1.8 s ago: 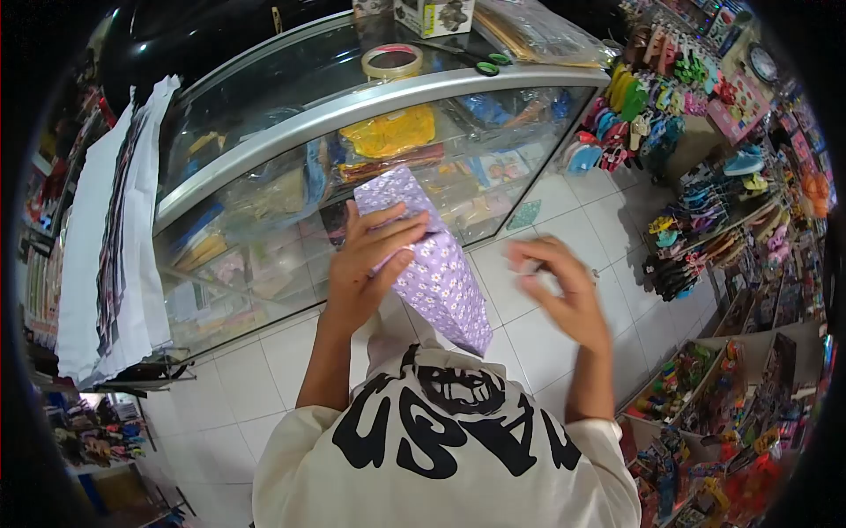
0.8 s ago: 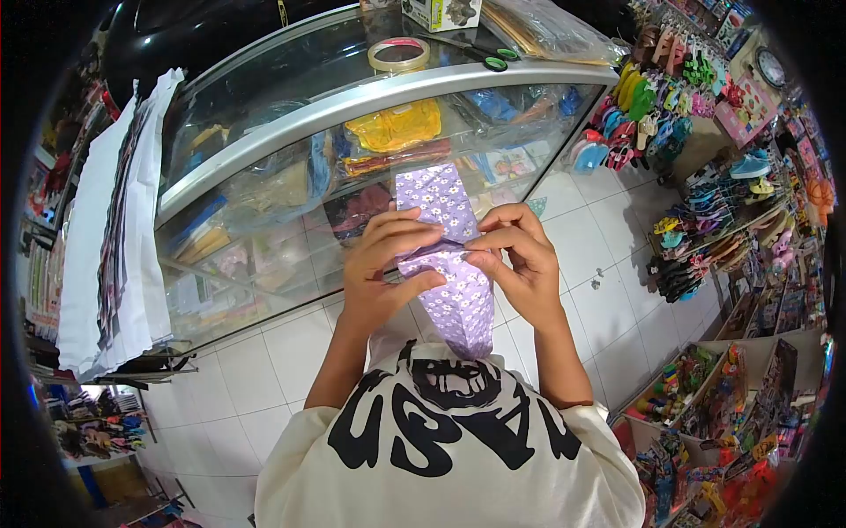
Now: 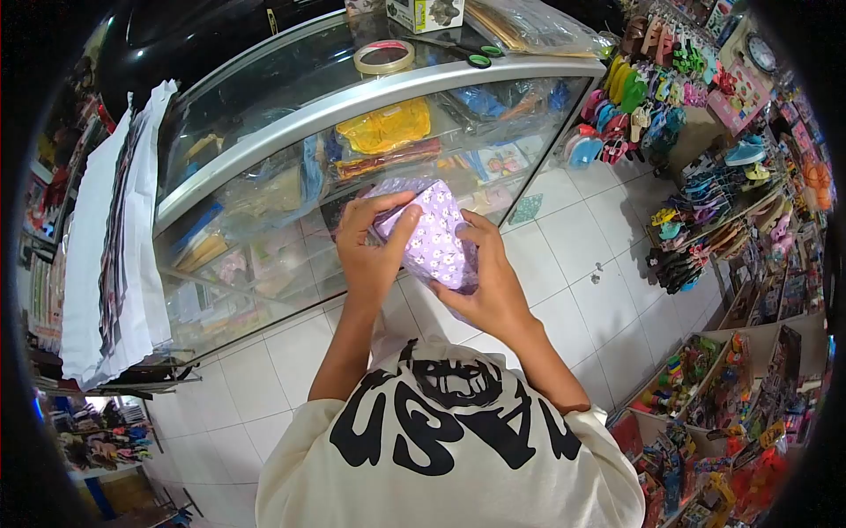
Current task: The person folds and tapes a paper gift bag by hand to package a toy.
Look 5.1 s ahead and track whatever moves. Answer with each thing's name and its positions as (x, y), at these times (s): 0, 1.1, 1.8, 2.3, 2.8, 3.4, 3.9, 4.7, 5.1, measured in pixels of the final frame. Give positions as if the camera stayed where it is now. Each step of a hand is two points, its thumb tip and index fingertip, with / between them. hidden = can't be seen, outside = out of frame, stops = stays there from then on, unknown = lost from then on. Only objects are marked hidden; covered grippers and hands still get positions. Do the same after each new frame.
purple floral paper gift bag: (430, 235) (462, 277) (458, 276) (448, 273) (438, 271) (433, 275) (428, 268) (448, 255) (445, 271)
left hand: (417, 221)/(405, 198) (425, 272)/(420, 260) (413, 272)/(412, 261) (398, 287)/(392, 274) (376, 283)/(364, 273) (357, 286)/(343, 278) (391, 316)/(384, 303) (385, 268)/(389, 233) (386, 276)/(394, 260)
right hand: (435, 288)/(461, 229) (454, 272)/(451, 253) (478, 264)/(476, 250) (509, 267)/(509, 251) (534, 255)/(538, 245) (541, 255)/(547, 243) (475, 317)/(476, 259) (461, 306)/(451, 273) (423, 295)/(418, 257)

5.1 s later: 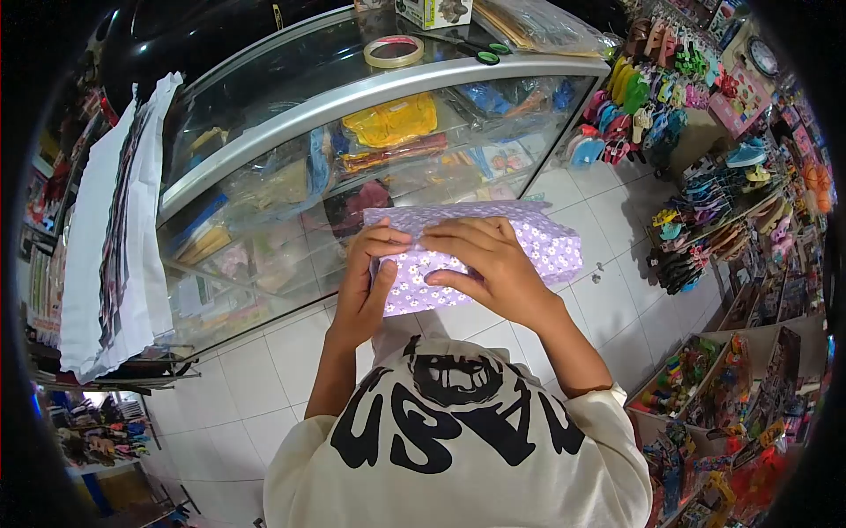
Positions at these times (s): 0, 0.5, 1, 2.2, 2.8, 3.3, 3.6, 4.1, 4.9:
purple floral paper gift bag: (456, 260) (451, 263) (453, 272) (374, 264) (329, 235) (317, 246) (324, 262) (349, 298) (399, 325)
left hand: (396, 265)/(405, 249) (402, 274)/(403, 262) (407, 271)/(408, 259) (327, 287)/(318, 277) (276, 257)/(263, 232) (307, 248)/(298, 236) (315, 258)/(310, 250) (337, 289)/(333, 290) (398, 306)/(396, 303)
right hand: (434, 284)/(429, 245) (437, 285)/(430, 257) (426, 286)/(420, 260) (438, 264)/(424, 224) (384, 219)/(380, 204) (347, 217)/(347, 212) (340, 239)/(341, 233) (375, 262)/(372, 255) (427, 285)/(417, 271)

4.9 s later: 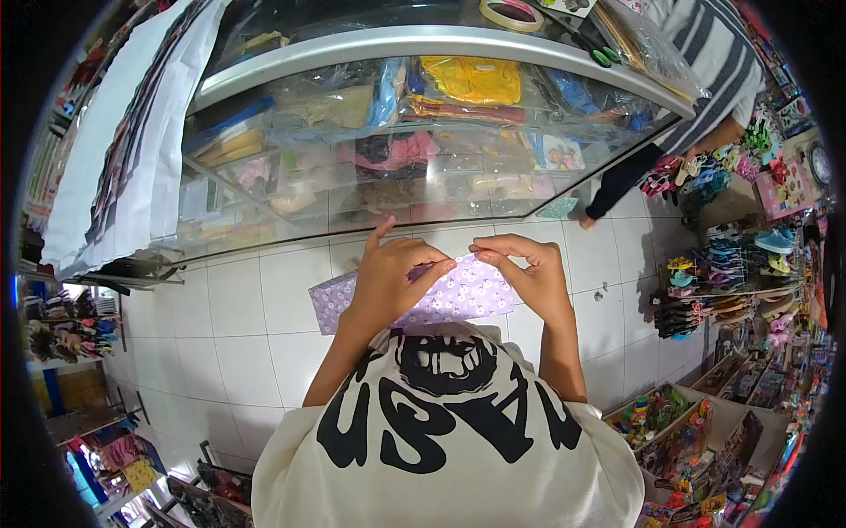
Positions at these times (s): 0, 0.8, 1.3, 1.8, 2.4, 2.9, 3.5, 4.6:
purple floral paper gift bag: (443, 292) (476, 258) (500, 244) (512, 259) (499, 272) (460, 273) (445, 225) (460, 275)
left hand: (448, 271)/(444, 267) (479, 244)/(472, 237) (478, 225)/(474, 212) (479, 236)/(479, 229) (447, 238)/(447, 236) (414, 253)/(412, 247) (388, 193)/(402, 194) (410, 294)/(415, 266)
right hand: (485, 258)/(479, 240) (519, 240)/(522, 230) (526, 231)/(532, 228) (528, 238)/(534, 235) (508, 253)/(510, 249) (463, 254)/(463, 241) (433, 200)/(438, 198) (502, 297)/(501, 276)

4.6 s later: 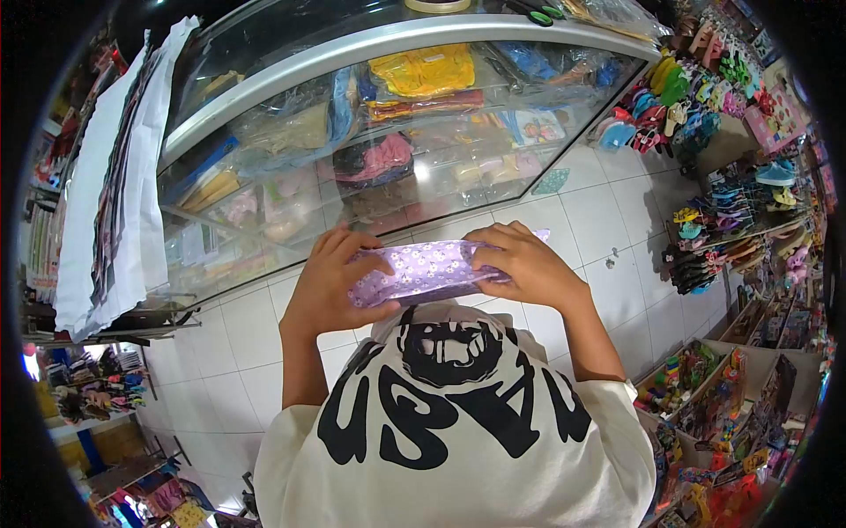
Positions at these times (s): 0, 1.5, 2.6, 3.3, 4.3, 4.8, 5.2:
purple floral paper gift bag: (434, 271) (420, 197) (429, 234) (404, 189) (362, 106) outside (272, 5)
left hand: (387, 299)/(386, 271) (380, 201)/(371, 205) (398, 203)/(389, 182) (360, 125)/(359, 124) (243, 83)/(223, 36) (167, 74)/(167, 53) (247, 60)/(248, 49)
right hand: (483, 285)/(477, 264) (507, 204)/(551, 136) (460, 187)/(469, 169) (433, 183)/(431, 173) (470, 94)/(471, 43) (384, 16)/(420, 1) (327, 37)/outside

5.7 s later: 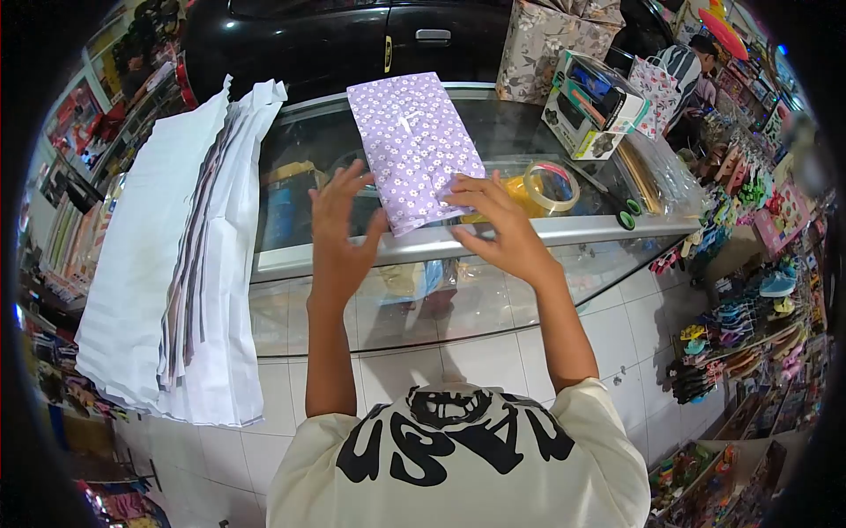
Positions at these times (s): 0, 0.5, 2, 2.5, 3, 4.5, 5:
purple floral paper gift bag: (415, 148) (428, 134) (420, 106) (420, 109) (416, 105) (426, 115) (432, 85)
boxed blue toy car: (599, 90) (599, 90) (513, 191) (489, 179) (465, 167) (446, 175) (430, 117)
left hand: (379, 214)/(371, 177) (420, 183)/(415, 180) (429, 173)/(454, 129) (403, 184)/(449, 128) (400, 178)/(450, 127) (419, 190)/(404, 113) (385, 101)/(371, 46)
right hand: (463, 226)/(453, 210) (630, 115)/(665, 88) (523, 265)/(599, 195) (488, 241)/(553, 186) (447, 227)/(516, 169) (480, 156)/(491, 107) (488, 86)/(495, 39)

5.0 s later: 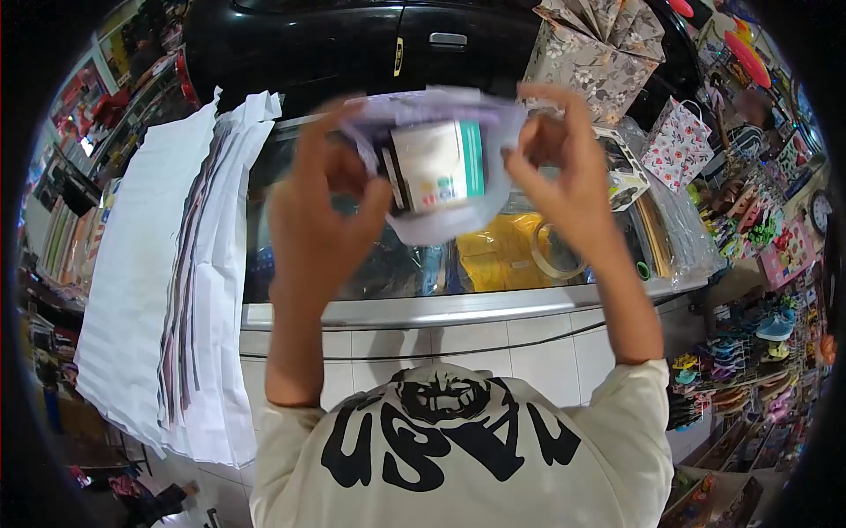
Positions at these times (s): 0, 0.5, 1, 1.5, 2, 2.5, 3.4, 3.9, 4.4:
purple floral paper gift bag: (434, 158) (435, 91) (443, 95) (440, 106) (432, 107) (431, 107) (439, 99) stops
left hand: (374, 177)/(355, 104) outside (410, 61)/(398, 31) (391, 44)/(391, 33) (477, 149)/(426, 31) (388, 120)/(352, 46) (396, 62)/(364, 5) (399, 73)/(396, 47) (373, 81)/(402, 46)
right hand: (505, 156)/(521, 93) outside (499, 60)/(501, 46) (502, 39)/(515, 23) (483, 56)/(471, 37) (484, 97)/(501, 53) (499, 70)/(545, 12) (499, 73)/(500, 28) (531, 73)/(500, 58)

